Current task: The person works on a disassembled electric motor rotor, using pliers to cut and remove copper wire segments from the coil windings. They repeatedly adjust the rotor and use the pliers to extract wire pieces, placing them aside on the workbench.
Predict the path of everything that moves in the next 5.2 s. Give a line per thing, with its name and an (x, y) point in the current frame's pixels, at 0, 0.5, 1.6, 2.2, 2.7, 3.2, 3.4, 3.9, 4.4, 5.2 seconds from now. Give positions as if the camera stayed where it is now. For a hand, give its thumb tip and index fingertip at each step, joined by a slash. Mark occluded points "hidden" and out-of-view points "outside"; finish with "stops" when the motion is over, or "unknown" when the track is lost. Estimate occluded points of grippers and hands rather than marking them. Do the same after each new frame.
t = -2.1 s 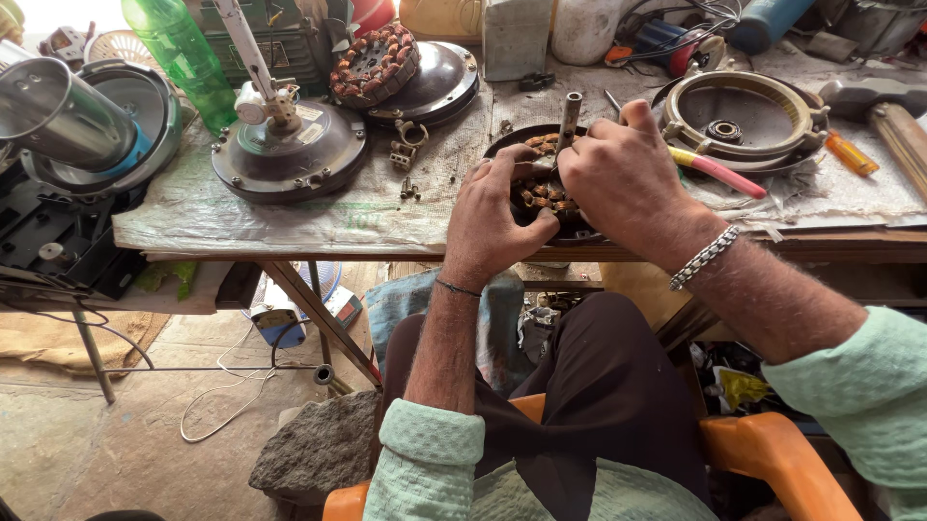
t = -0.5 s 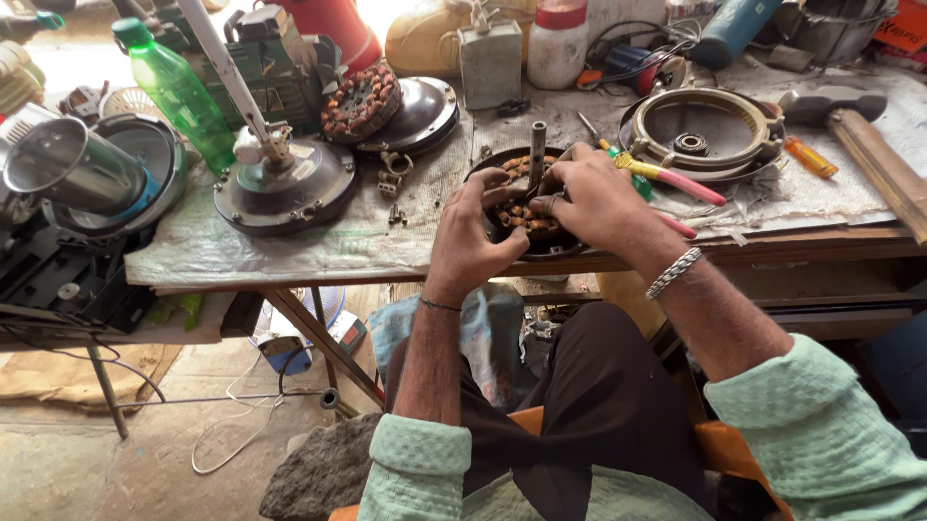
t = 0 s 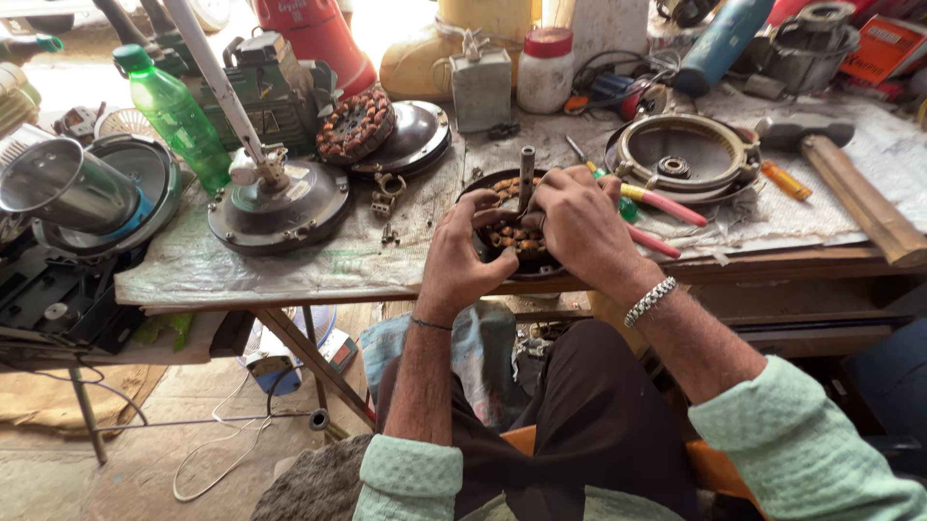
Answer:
pliers with red and yellow handles: (629, 195) (629, 195) (629, 195) (629, 195) (629, 195) (629, 195) (629, 195) (629, 195) (611, 178) (647, 193)
copper-wound motor rotor with shaft in dark round housing: (520, 220) (523, 220) (524, 221) (528, 216) (533, 213) (532, 213) (532, 214) (532, 213) (535, 215) (528, 202)
left hand: (509, 253)/(489, 192) (505, 253)/(497, 195) (509, 248)/(503, 200) (527, 232)/(522, 207) (518, 214)/(517, 207) (543, 220)/(508, 212) (529, 210)/(510, 209) (507, 213)/(512, 197) (513, 214)/(507, 204) (530, 210)/(503, 192)
right hand: (537, 218)/(534, 205) (521, 232)/(534, 214) (528, 219)/(530, 209) (743, 117)/(640, 109) (635, 155)/(604, 155) (627, 180)/(622, 162) (606, 193)/(606, 167) (619, 212)/(626, 186) (621, 213)/(637, 205) (692, 210)/(686, 215)

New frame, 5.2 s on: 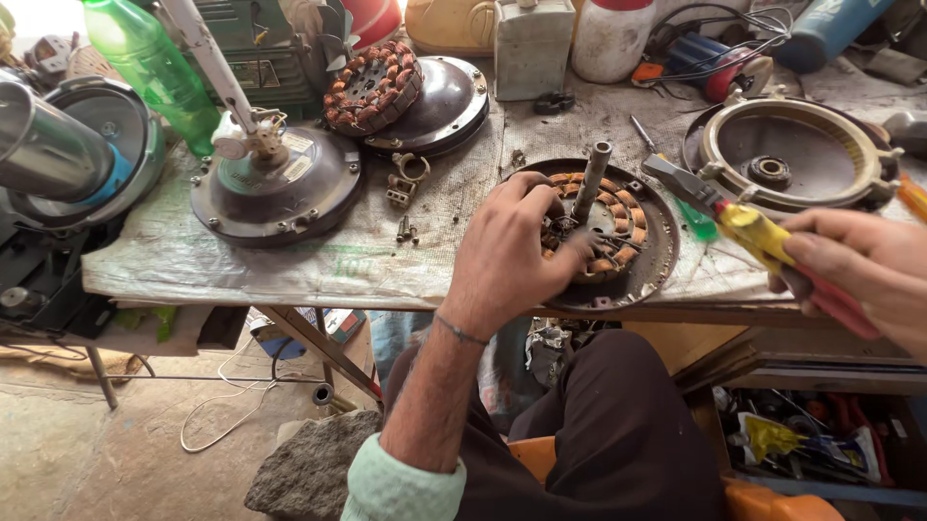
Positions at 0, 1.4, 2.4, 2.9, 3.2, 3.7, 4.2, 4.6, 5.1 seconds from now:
pliers with red and yellow handles: (753, 234) (760, 244) (707, 205) (735, 201) (722, 186) (673, 189) (685, 186) stops
copper-wound motor rotor with shaft in dark round housing: (585, 229) (567, 209) (578, 217) (575, 223) (575, 221) (579, 231) (580, 230) (583, 237) (591, 242)
left hand: (587, 241)/(552, 209) (640, 243)/(532, 160) (646, 257)/(543, 175) (629, 261)/(538, 175) (613, 270)/(549, 169) (563, 227)/(556, 218) (563, 225)/(554, 229) (568, 221)/(553, 233) (590, 219)/(571, 222)
right hand: (792, 245)/(777, 246) (792, 279)/(761, 246) (803, 222)/(697, 193) (772, 257)/(766, 209) (747, 233)/(773, 207) (674, 224)/(680, 198) (607, 242)/(610, 227) (604, 243)/(601, 230) (621, 236)/(605, 229)

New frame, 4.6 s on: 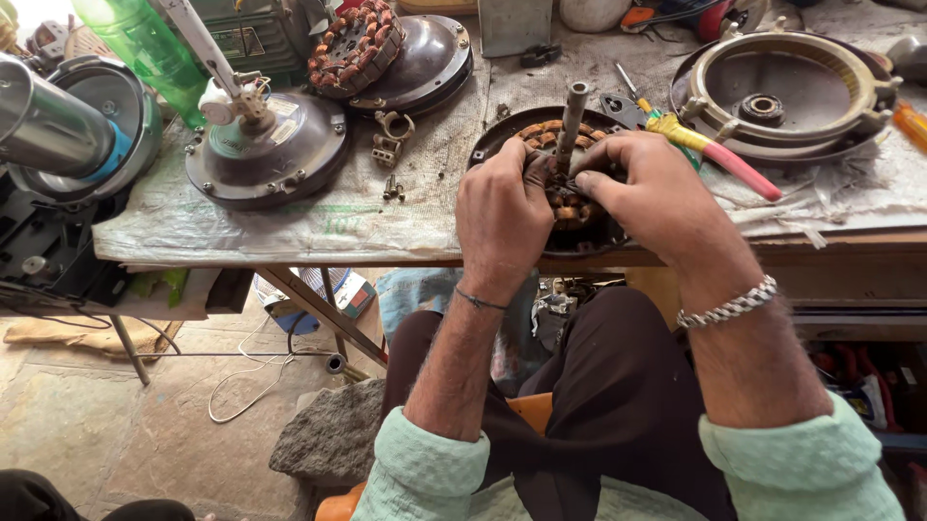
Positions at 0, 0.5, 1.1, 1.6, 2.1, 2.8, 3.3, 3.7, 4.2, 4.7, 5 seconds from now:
copper-wound motor rotor with shaft in dark round housing: (559, 178) (566, 181) (573, 181) (583, 178) (567, 172) (558, 154) stops
left hand: (543, 160)/(529, 175) (560, 154)/(544, 160) (559, 162)/(555, 153) (564, 190)/(568, 176) (543, 177)/(547, 162) (599, 173)/(564, 165) (571, 171)/(552, 167) (571, 167)/(560, 167) (567, 169)/(558, 176) (570, 172)/(565, 169) (570, 173)/(566, 169)
right hand: (581, 182)/(579, 171) (596, 174)/(582, 169) (634, 174)/(611, 149) (647, 163)/(646, 136) (594, 190)/(588, 158) (585, 159)/(568, 145) (570, 159)/(566, 144) (576, 152)/(572, 139) (579, 162)/(571, 154) (584, 155)/(576, 152) (584, 154)/(578, 142)

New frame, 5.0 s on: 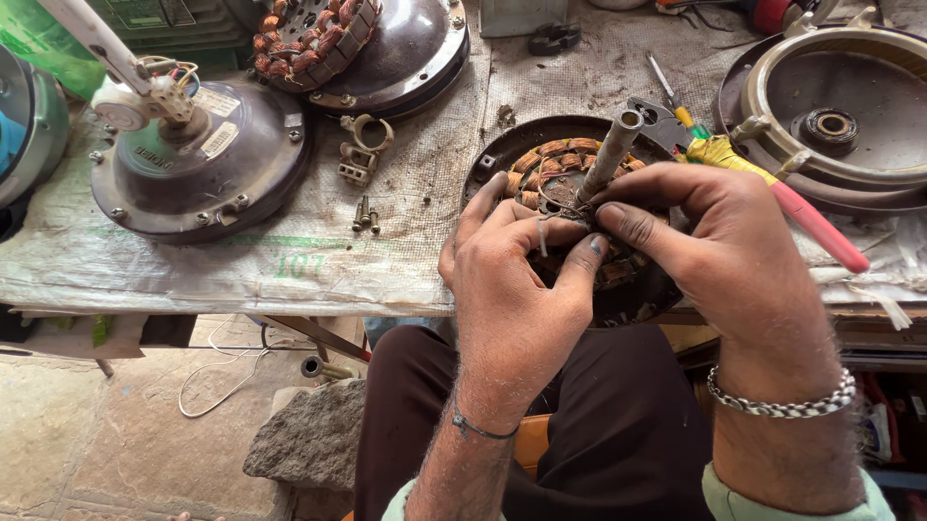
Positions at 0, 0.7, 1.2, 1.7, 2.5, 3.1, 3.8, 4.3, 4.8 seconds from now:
copper-wound motor rotor with shaft in dark round housing: (574, 216) (574, 216) (573, 217) (574, 215) (575, 217) (577, 235) (587, 265) (586, 271) (589, 262)
left hand: (597, 250)/(590, 240) (594, 253)/(586, 244) (599, 254)/(591, 244) (596, 250)/(584, 250) (588, 258)/(584, 246) (584, 276)/(577, 258) (591, 319)/(559, 261) (607, 337)/(584, 280) (630, 277)/(631, 249)
right hand: (614, 217)/(606, 198) (600, 224)/(591, 211) (608, 241)/(593, 223) (610, 275)/(607, 241) (614, 257)/(601, 239) (610, 235)/(594, 219) (690, 265)/(690, 232) (641, 288)/(656, 254) (636, 272)/(647, 243)

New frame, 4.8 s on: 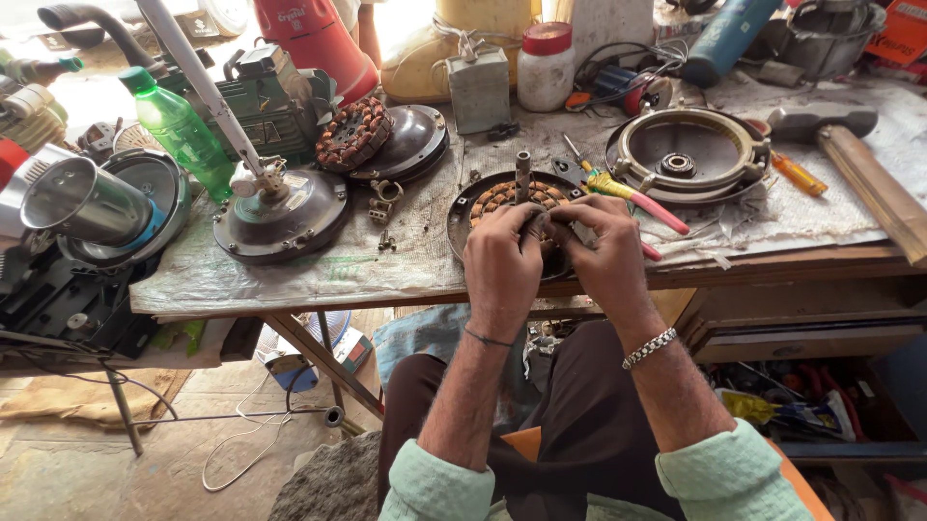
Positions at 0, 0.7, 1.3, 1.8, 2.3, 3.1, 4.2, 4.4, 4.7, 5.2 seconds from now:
pliers with red and yellow handles: (608, 188) (608, 188) (608, 188) (602, 190) (632, 196) (564, 307) (562, 306) (564, 306) (555, 319) (550, 305)
left hand: (539, 221)/(537, 207) (544, 227)/(543, 214) (543, 222)/(542, 217) (546, 224)/(534, 212) (533, 217)/(527, 207) (535, 219)/(522, 199) (535, 218)/(519, 200) (528, 214)/(524, 207) (524, 213)/(518, 209) (519, 216)/(513, 215)
right hand: (550, 229)/(553, 211) (550, 233)/(555, 218) (552, 238)/(552, 218) (621, 225)/(634, 212) (656, 222)/(666, 237) (581, 369)/(561, 326) (568, 350)/(559, 323) (577, 349)/(564, 325) (584, 357)/(560, 336) (574, 344)/(545, 313)

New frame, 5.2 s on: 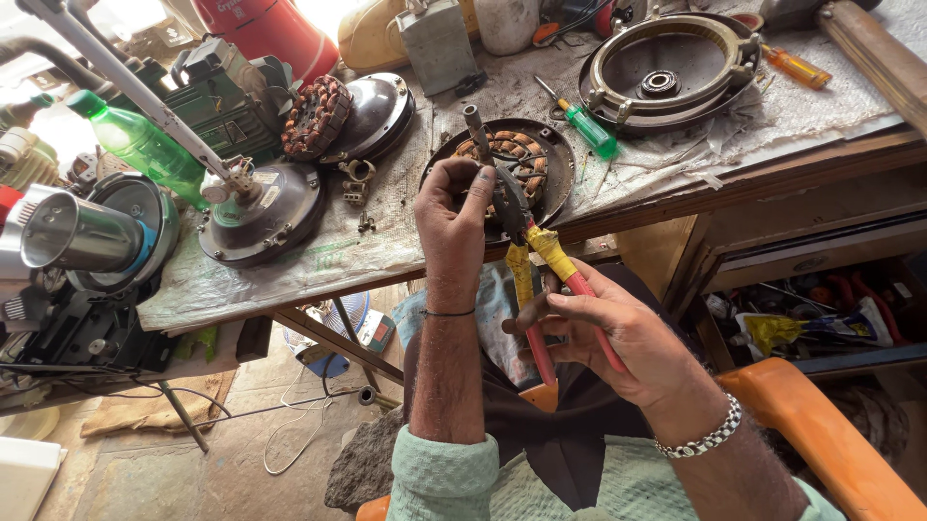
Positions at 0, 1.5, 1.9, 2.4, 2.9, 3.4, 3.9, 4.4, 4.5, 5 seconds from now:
pliers with red and yellow handles: (536, 256) (541, 252) (688, 257) (572, 108) stops
copper-wound motor rotor with shaft in dark round housing: (497, 178) (501, 170) (481, 146) (468, 130) (462, 121) (473, 132) stops
left hand: (487, 171)/(483, 171) (486, 170)/(484, 162) (498, 153)/(488, 138) (498, 148)/(474, 135) (501, 142)/(477, 132) (497, 152)/(474, 151) (488, 170)/(466, 158) stops
right hand: (558, 291)/(529, 265) (571, 282)/(544, 276) (712, 289)/(698, 271) (579, 142)/(578, 104) (543, 169)/(535, 146) (522, 131)/(518, 108) (530, 118)/(527, 98) (547, 115)/(545, 101) (547, 115)/(546, 101) (532, 116)/(529, 96)

